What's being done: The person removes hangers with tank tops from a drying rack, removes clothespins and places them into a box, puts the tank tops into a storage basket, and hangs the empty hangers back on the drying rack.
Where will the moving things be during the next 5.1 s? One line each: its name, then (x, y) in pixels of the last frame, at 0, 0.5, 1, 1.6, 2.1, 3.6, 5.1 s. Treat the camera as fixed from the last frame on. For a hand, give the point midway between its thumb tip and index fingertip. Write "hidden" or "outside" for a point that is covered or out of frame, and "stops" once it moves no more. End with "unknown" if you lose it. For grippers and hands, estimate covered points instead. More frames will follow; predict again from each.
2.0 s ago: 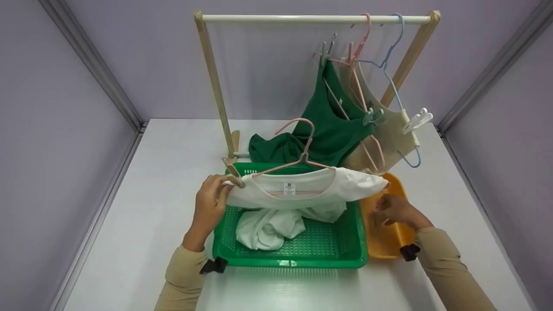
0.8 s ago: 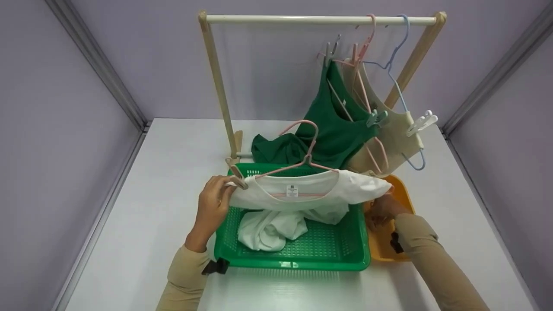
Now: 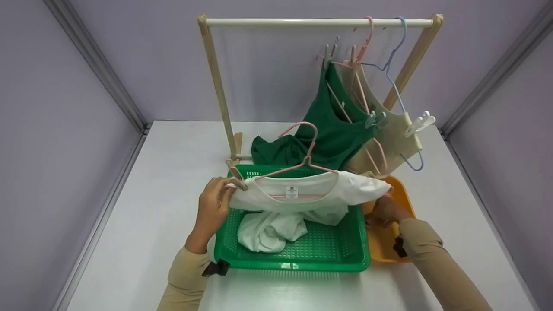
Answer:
white top: (292, 209) (292, 209) (292, 209) (292, 209) (290, 209) (278, 221) (278, 222)
right hand: (366, 211) (373, 215) (368, 213) (349, 226) (324, 226) (255, 190) (237, 180)

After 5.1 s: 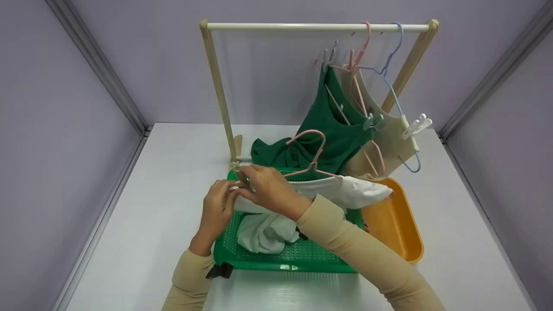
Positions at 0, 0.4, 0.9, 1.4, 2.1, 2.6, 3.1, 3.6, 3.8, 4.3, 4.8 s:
white top: (278, 223) (277, 224) (278, 224) (278, 224) (275, 226) (312, 197) (312, 198) (312, 198) (299, 193) (286, 208) (290, 207)
pink hanger: (312, 175) (311, 176) (311, 175) (311, 177) (310, 175) (307, 173) (307, 172) (303, 171) (302, 171) stops
brown clothespin: (244, 180) (239, 180) (240, 187) (240, 189) (238, 192) (248, 204) (257, 205) (269, 210) (278, 213) (301, 216) (314, 214)
right hand: (239, 181) (234, 181) (237, 191) (239, 194) (234, 194) (243, 206) (252, 209) (265, 216) (273, 219) (295, 221) (308, 217)

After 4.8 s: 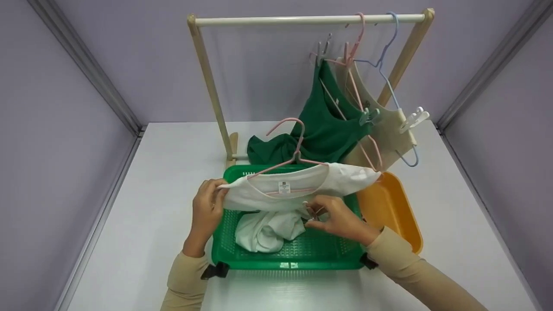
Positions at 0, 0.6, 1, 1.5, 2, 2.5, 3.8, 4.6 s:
brown clothespin: (312, 212) (329, 207) (336, 205) (349, 203) (364, 199) (371, 199) (368, 203) (367, 204)
right hand: (306, 215) (322, 210) (329, 206) (342, 205) (355, 200) (364, 196) (362, 199) (363, 201)

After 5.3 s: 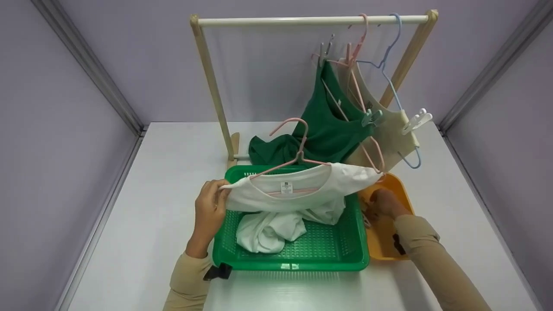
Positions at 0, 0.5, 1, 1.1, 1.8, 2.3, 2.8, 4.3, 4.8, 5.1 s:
pink hanger: (300, 165) (300, 165) (300, 165) (300, 165) (300, 168) (299, 168) (295, 167) (261, 175) (264, 177) (268, 179)
right hand: (368, 203) (370, 201) (370, 194) (370, 193) (367, 180) (369, 177) (367, 177) (366, 180) (369, 178) (358, 182)

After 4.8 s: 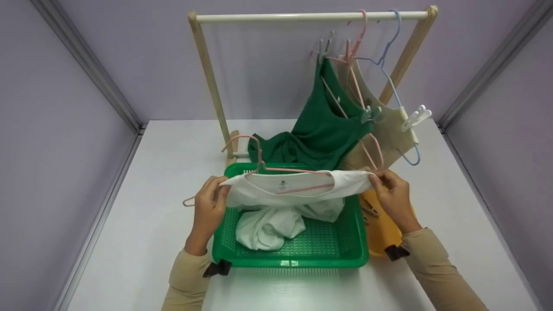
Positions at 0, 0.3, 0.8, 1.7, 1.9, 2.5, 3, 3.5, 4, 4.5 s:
left hand: (233, 181) (236, 182) (242, 183) (238, 181) (238, 181) (239, 180) (237, 178) (242, 184) (244, 185) (247, 184)
right hand: (369, 175) (358, 180) (344, 183) (359, 177) (361, 177) (360, 182) (342, 200) (343, 212) (349, 207) (354, 209)

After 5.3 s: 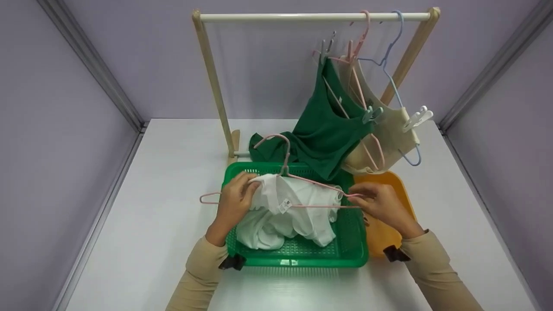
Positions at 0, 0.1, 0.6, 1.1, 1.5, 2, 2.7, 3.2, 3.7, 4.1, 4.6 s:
pink hanger: (284, 181) (285, 181) (290, 184) (291, 185) (291, 184) (301, 183) (323, 180) (335, 174) (347, 171) (355, 168) (361, 163)
left hand: (262, 180) (262, 180) (266, 183) (268, 185) (267, 183) (262, 181) (255, 179) (252, 181) (249, 180) (246, 182) (253, 195)
right hand: (349, 195) (346, 195) (341, 195) (340, 197) (341, 196) (352, 195) (374, 194) (385, 192) (399, 191) (408, 190) (409, 190)

